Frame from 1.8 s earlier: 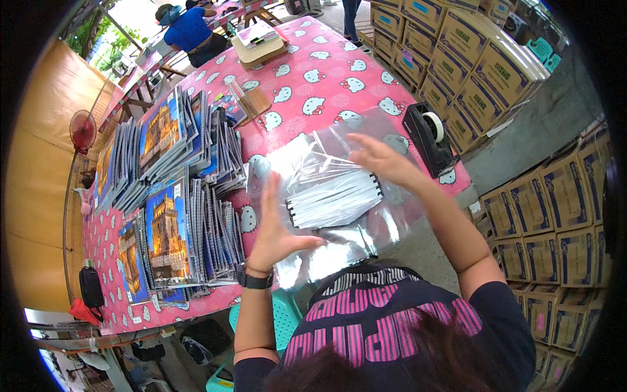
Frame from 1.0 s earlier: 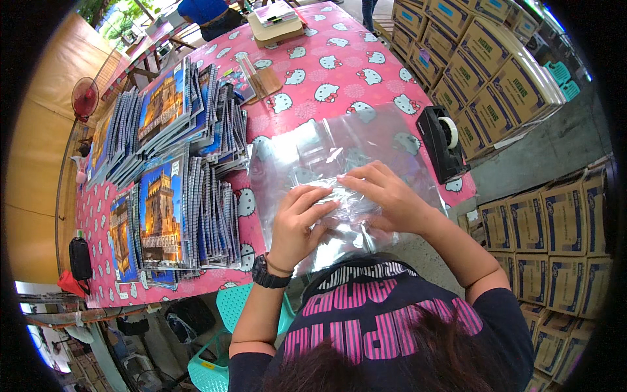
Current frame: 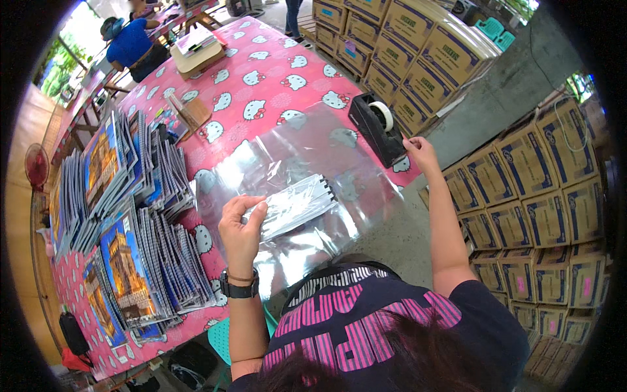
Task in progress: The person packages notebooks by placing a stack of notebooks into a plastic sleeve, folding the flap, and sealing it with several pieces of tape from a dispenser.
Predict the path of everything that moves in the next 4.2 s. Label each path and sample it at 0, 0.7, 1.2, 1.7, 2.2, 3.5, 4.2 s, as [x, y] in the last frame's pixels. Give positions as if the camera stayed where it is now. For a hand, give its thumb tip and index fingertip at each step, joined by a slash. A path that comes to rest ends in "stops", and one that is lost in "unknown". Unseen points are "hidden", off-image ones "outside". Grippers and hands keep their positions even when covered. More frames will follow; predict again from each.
plastic-wrapped stack of spiral notebooks: [292, 207] [293, 207] [300, 200] [299, 180] [280, 214] [272, 212] [285, 211]
left hand: [262, 206]/[261, 199] [265, 205]/[261, 199] [283, 205]/[249, 177] [279, 224]/[221, 173] [244, 223]/[225, 196] [224, 261]/[212, 242] [283, 270]/[284, 222]
right hand: [405, 140]/[409, 141] [320, 178]/[326, 174] [291, 184]/[300, 173] [319, 203]/[304, 193] [305, 187]/[285, 143] [322, 228]/[291, 211] [340, 208]/[311, 175]

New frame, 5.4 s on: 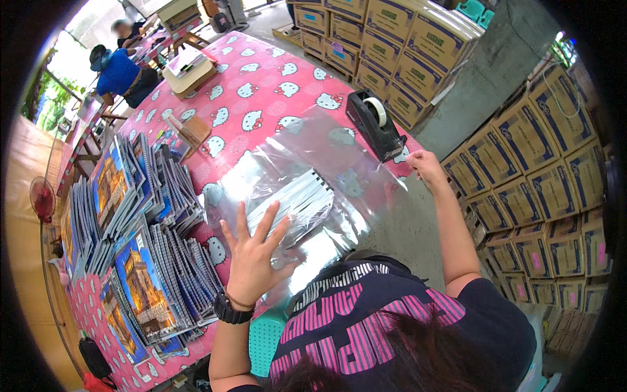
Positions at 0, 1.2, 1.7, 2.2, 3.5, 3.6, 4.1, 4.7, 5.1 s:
plastic-wrapped stack of spiral notebooks: [292, 206] [296, 216] [289, 212] [295, 218] [321, 244] [321, 243] [283, 217] stops
left hand: [287, 267]/[288, 219] [290, 271]/[292, 219] [290, 239]/[285, 215] [268, 205]/[267, 192] [296, 301]/[284, 254] [295, 304]/[281, 258] [260, 239]/[251, 212] [242, 198]/[233, 196] [263, 225]/[245, 192]
right hand: [405, 156]/[409, 160] [279, 210]/[292, 188] [314, 222]/[298, 207] [296, 196]/[283, 177] [351, 210]/[329, 199] [357, 204]/[333, 190] [324, 212]/[296, 176] [266, 170]/[254, 156] [285, 208]/[271, 195]

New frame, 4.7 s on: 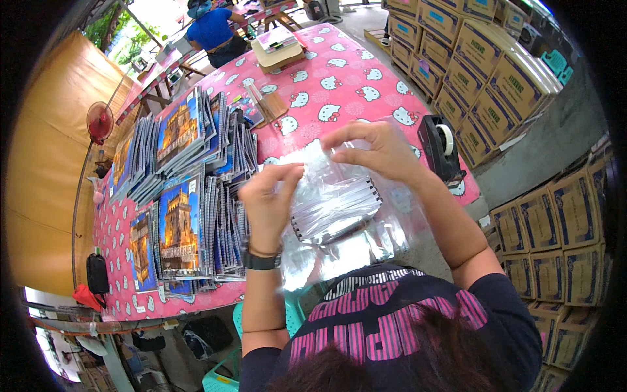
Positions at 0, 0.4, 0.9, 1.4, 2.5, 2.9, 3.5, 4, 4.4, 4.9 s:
plastic-wrapped stack of spiral notebooks: [335, 209] [332, 210] [339, 218] [331, 211] [335, 201] [338, 204] [338, 205] [337, 204] [339, 196] [364, 85]
left hand: [304, 177]/[297, 173] [315, 208]/[308, 173] [325, 243]/[322, 205] [326, 227]/[322, 215] [334, 236]/[304, 212] [338, 242]/[307, 221] [337, 242]/[309, 222] [340, 239]/[309, 220] [333, 214]/[323, 200] [331, 178]/[316, 148]
right hand: [335, 159]/[327, 144] [340, 199]/[331, 184] [373, 237]/[337, 199] [348, 212]/[346, 207] [347, 226]/[354, 214] [462, 162]/[465, 168] [449, 196]/[447, 199] [360, 218]/[362, 191] [369, 216]/[374, 181] [392, 79]/[393, 83]

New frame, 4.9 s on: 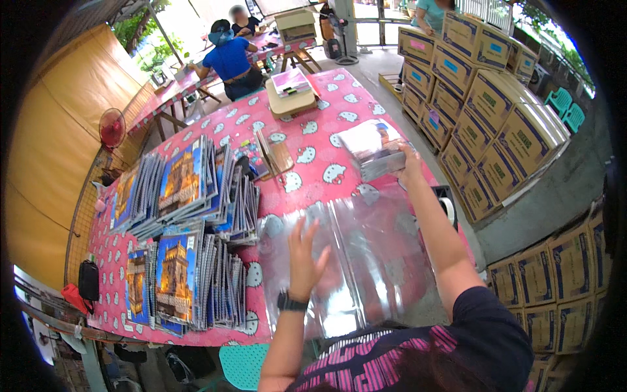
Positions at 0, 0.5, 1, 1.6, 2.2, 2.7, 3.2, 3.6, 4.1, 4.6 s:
plastic-wrapped stack of spiral notebooks: [372, 148] [397, 138] [391, 143] stops
stack of spiral notebooks: [177, 277] [177, 277] [190, 270] [194, 265] [249, 285] [343, 284] [331, 260] [354, 280] [357, 279] [333, 264]
clear plastic wrapping sheet: hidden hidden hidden hidden hidden hidden hidden hidden [343, 235] [344, 265]
left hand: [328, 250]/[315, 221] [281, 318]/[268, 305] [168, 269]/[157, 262] [179, 264]/[168, 257] [202, 305]/[192, 292] [320, 316]/[292, 272] [326, 293]/[309, 271] [321, 291]/[298, 258] [347, 299]/[327, 270] [321, 266]/[321, 262]
right hand: [400, 144]/[401, 146] [404, 144]/[412, 143] [225, 279]/[224, 275] [188, 272]/[191, 270] [271, 299]/[264, 298] [357, 275]/[348, 252] [349, 284]/[351, 250] [388, 264]/[369, 260] [371, 291]/[373, 256] [400, 243]/[413, 232]

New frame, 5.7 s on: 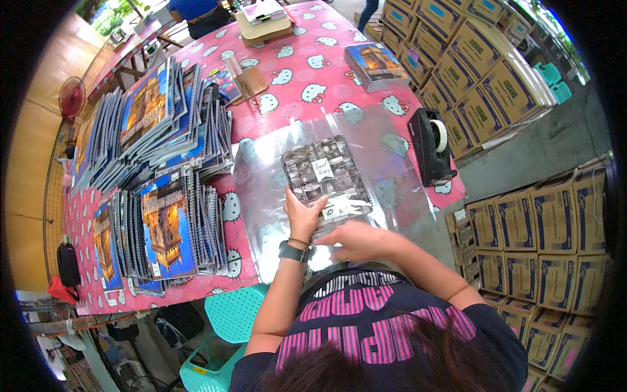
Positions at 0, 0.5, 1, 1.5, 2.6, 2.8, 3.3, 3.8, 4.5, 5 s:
clear plastic wrapping sheet: [328, 191] [328, 191] [328, 191] [311, 194] [325, 191] [326, 191] [327, 189] [328, 191] [336, 190] [333, 191]
left hand: [324, 198]/[289, 184] [291, 194]/[293, 182] [294, 194]/[292, 182] [264, 204]/[258, 197] [296, 183]/[289, 164] [296, 150]/[291, 133] [306, 199]/[295, 172] [327, 201]/[322, 173] [339, 192]/[335, 164] [338, 191]/[333, 163]
right hand: [334, 242]/[320, 223] [345, 186]/[359, 170] [347, 186]/[362, 157] unknown

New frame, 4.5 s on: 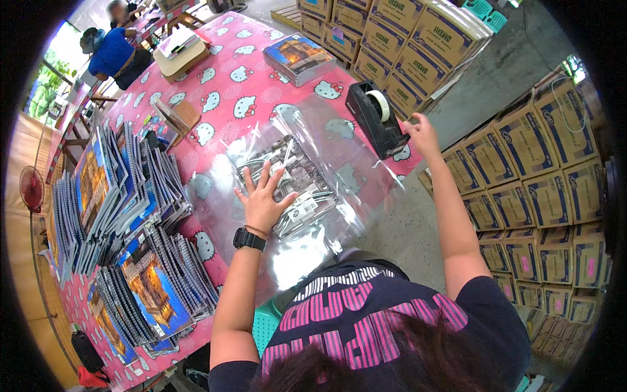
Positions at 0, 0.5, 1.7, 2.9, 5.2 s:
stack of spiral notebooks: [287, 184] [285, 185] [280, 182] [251, 220] [262, 214]
clear plastic wrapping sheet: [292, 196] [291, 197] [280, 178] [252, 215] [262, 209]
left hand: [297, 197]/[283, 171] [295, 196]/[281, 171] [268, 211]/[235, 189] [246, 251]/[211, 240] [266, 275]/[260, 222]
right hand: [404, 121]/[413, 114] [411, 141]/[413, 132] [304, 182]/[298, 145] [308, 203]/[287, 170] [399, 159]/[399, 161]

